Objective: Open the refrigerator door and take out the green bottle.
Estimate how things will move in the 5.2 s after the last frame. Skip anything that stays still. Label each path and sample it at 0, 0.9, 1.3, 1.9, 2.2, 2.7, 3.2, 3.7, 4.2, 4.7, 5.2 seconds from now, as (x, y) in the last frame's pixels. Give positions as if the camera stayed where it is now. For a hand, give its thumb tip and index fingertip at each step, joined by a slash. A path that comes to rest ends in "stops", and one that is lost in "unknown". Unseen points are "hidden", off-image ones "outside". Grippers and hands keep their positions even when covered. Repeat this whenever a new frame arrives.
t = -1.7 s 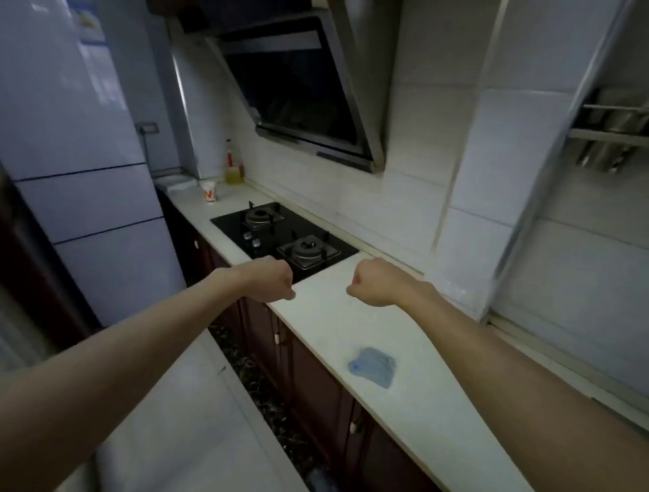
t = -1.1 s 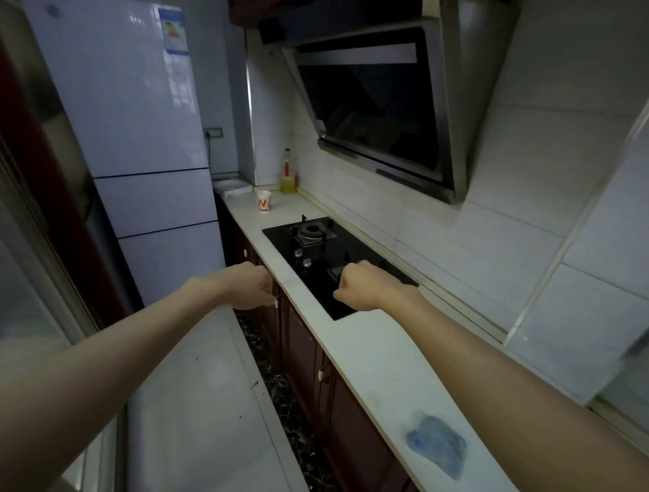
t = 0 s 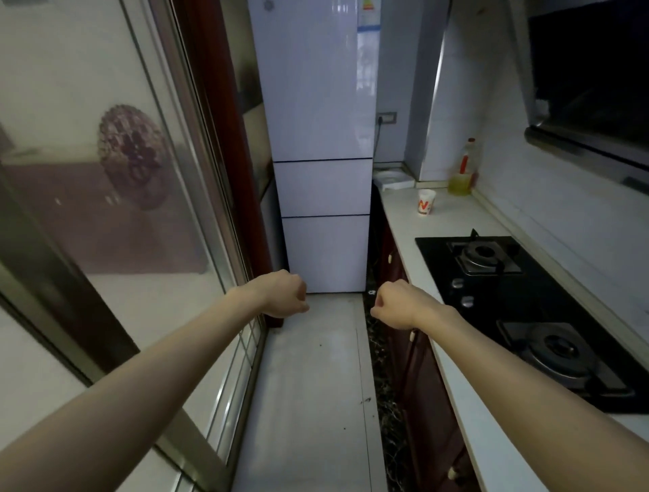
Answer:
upper refrigerator door: (316, 76) (316, 76) (316, 76) (316, 76) (316, 76) (316, 76) (286, 67) (286, 69) (278, 79) (290, 82) (318, 89)
left hand: (309, 303)/(295, 305) (277, 228)/(270, 229) (303, 191)/(297, 194) (281, 179)/(274, 184) (271, 162)/(266, 167) (266, 153)/(260, 157) (268, 147)/(264, 152) (273, 143)/(274, 142) (274, 140)/(271, 134) (274, 149)/(278, 147) (290, 150)/(294, 151)
right hand: (375, 307)/(383, 312) (327, 221)/(335, 227) (340, 193)/(346, 198) (313, 177)/(319, 181) (298, 160)/(304, 164) (281, 146)/(285, 148) (264, 120)/(265, 120) (269, 123)/(270, 122) (263, 122)/(261, 122) (269, 128)/(271, 127) (285, 139)/(289, 140)

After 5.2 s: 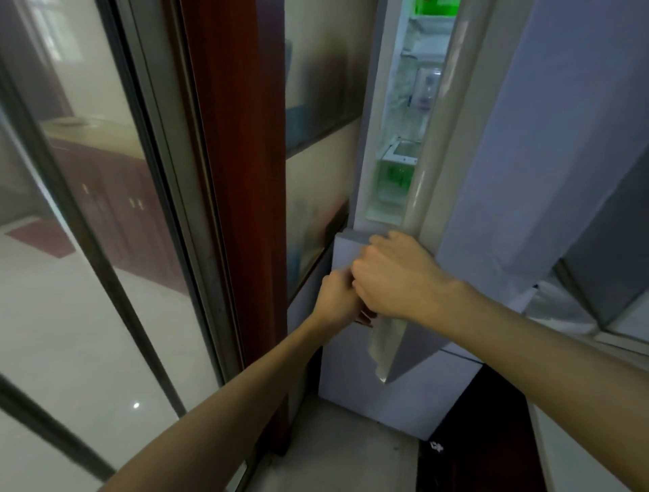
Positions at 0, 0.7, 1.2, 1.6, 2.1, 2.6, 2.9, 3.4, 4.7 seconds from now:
upper refrigerator door: (527, 167) outside outside outside outside stops
large green bottle: (436, 7) (436, 7) (436, 7) (436, 7) (436, 7) (436, 7) (436, 7) outside outside
left hand: (363, 284)/(373, 295) (439, 319)/(443, 338) (459, 313)/(461, 315) (450, 265)/(452, 269) (441, 199)/(438, 203) (466, 113)/(462, 118) (476, 67)/(474, 73) (489, 2)/outside (478, 17)/outside
right hand: (356, 273)/(366, 277) (476, 315)/(469, 314) (475, 337)/(503, 290) (493, 288)/(504, 288) (487, 209)/(497, 214) (494, 115)/(505, 119) (498, 77)/(508, 82) (496, 42)/(502, 40) (486, 94)/(500, 58)

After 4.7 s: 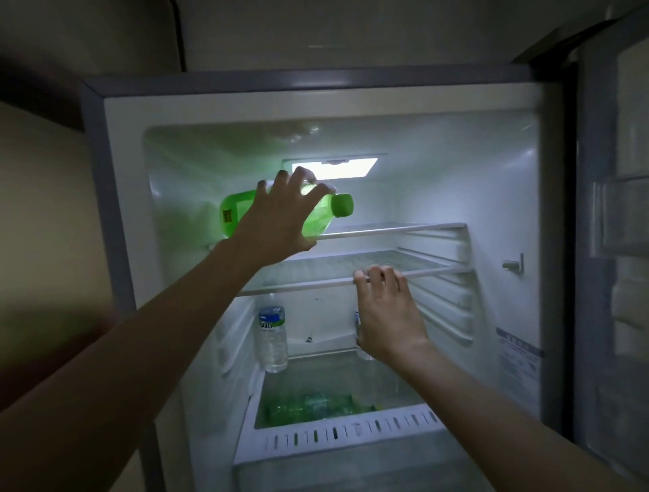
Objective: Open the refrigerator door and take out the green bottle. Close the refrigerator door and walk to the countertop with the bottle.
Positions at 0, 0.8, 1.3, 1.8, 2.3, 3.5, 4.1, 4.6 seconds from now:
upper refrigerator door: (613, 264) (613, 264) (613, 264) (613, 264) (613, 264) outside outside outside
large green bottle: (284, 212) (288, 275) outside outside hidden hidden hidden hidden
green bottle cap: (343, 205) (303, 175) (331, 406) outside hidden hidden hidden hidden
left hand: (312, 239)/(325, 187) (329, 272)/(273, 211) outside/(309, 446) outside unknown
right hand: (366, 325)/(362, 275) (368, 323)/(363, 278) (393, 438)/(393, 417) outside unknown

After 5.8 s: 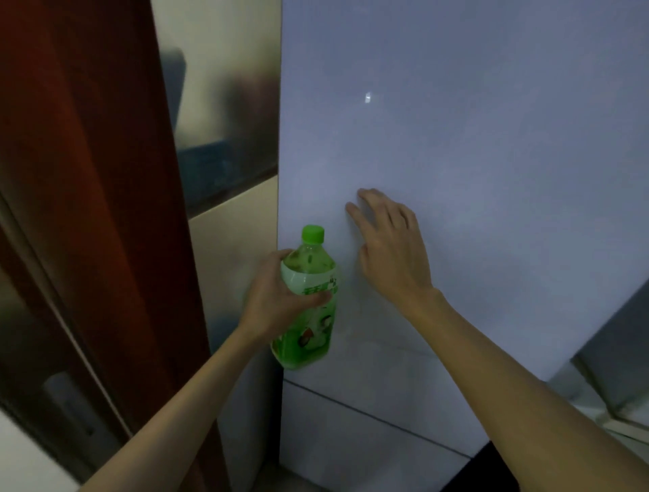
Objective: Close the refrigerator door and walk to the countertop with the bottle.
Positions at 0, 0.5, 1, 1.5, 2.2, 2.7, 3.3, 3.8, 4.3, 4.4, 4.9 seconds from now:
upper refrigerator door: (446, 193) (458, 181) (458, 189) (596, 337) (596, 337) (596, 337) (596, 337) (596, 337) (596, 337) (596, 337) hidden
large green bottle: (306, 302) (312, 301) (362, 304) (487, 389) outside outside outside outside outside outside hidden
green bottle cap: (313, 234) (330, 243) (393, 257) (536, 344) outside outside outside outside outside outside hidden
left hand: (330, 296)/(298, 256) (334, 300)/(312, 256) (385, 311)/(372, 265) (515, 411)/(508, 352) outside outside outside outside outside outside unknown
right hand: (378, 241)/(358, 205) (380, 237)/(366, 207) (412, 278)/(404, 252) (587, 438)/(576, 400) outside outside outside outside outside unknown

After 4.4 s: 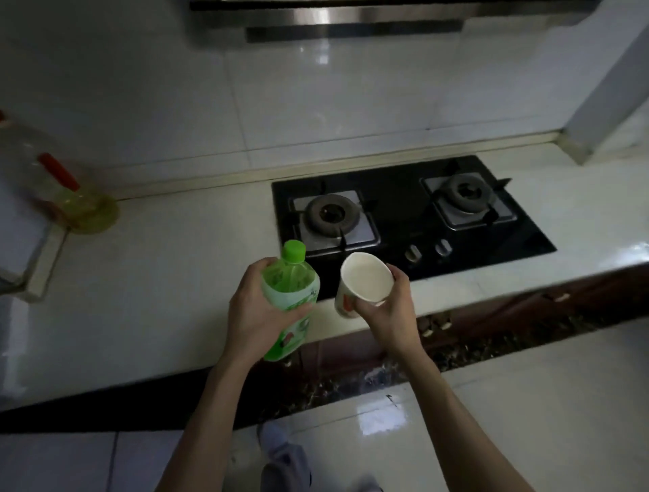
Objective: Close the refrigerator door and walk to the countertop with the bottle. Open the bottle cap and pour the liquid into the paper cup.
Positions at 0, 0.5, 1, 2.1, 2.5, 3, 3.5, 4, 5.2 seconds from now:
large green bottle: (288, 303) (537, 357) (648, 331) outside outside outside outside outside outside
green bottle cap: (294, 251) (563, 298) outside outside outside outside outside outside outside
white paper cup with red logo: (363, 284) (632, 384) outside outside outside outside outside outside outside
left hand: (314, 308)/(281, 262) (564, 376)/(544, 309) outside outside outside outside outside outside outside
right hand: (346, 299)/(382, 265) (600, 377)/outside outside outside outside outside (648, 177)/outside outside outside

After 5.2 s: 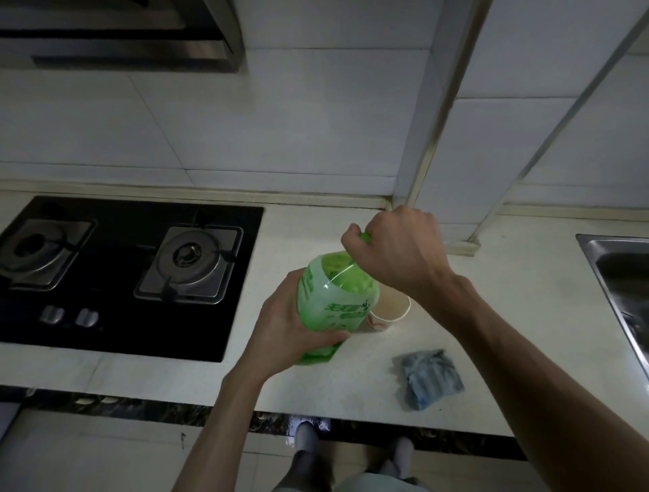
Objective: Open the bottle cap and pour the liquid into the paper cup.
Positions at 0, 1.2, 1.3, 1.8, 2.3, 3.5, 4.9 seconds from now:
green bottle cap: (365, 239) (386, 245) (383, 248) (387, 254) (391, 265) (409, 261) (418, 291)
left hand: (348, 338)/(323, 273) (337, 329)/(328, 261) (336, 329)/(326, 262) (339, 329)/(328, 262) (343, 337)/(330, 269) (341, 343)/(329, 280) (335, 327)/(333, 261)
right hand: (355, 218)/(387, 248) (373, 243)/(374, 243) (378, 252)/(372, 247) (381, 265)/(374, 244) (388, 277)/(382, 254) (401, 273)/(398, 253) (411, 294)/(410, 285)

